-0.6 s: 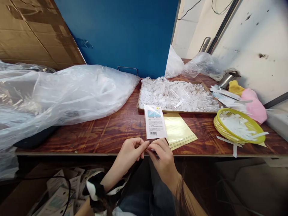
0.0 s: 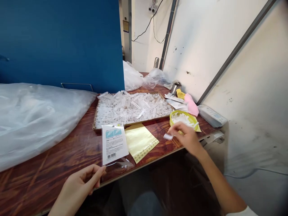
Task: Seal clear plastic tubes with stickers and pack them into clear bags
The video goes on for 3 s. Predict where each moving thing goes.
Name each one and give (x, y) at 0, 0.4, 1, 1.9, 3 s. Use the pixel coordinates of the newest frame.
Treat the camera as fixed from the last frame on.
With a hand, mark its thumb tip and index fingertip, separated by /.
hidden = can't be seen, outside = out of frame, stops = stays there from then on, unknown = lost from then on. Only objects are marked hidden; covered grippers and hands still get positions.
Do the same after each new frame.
clear bag with printed card insert: (114, 144) (116, 149) (116, 152) (121, 147) (120, 151)
left hand: (109, 168)/(100, 181) (103, 186)/(98, 172) (103, 180)/(111, 173) (113, 157)/(112, 162) (109, 152)/(108, 157)
right hand: (171, 130)/(171, 132) (184, 115)/(186, 122) (130, 162)/(125, 162) (126, 158)/(129, 163) (125, 158)/(132, 163)

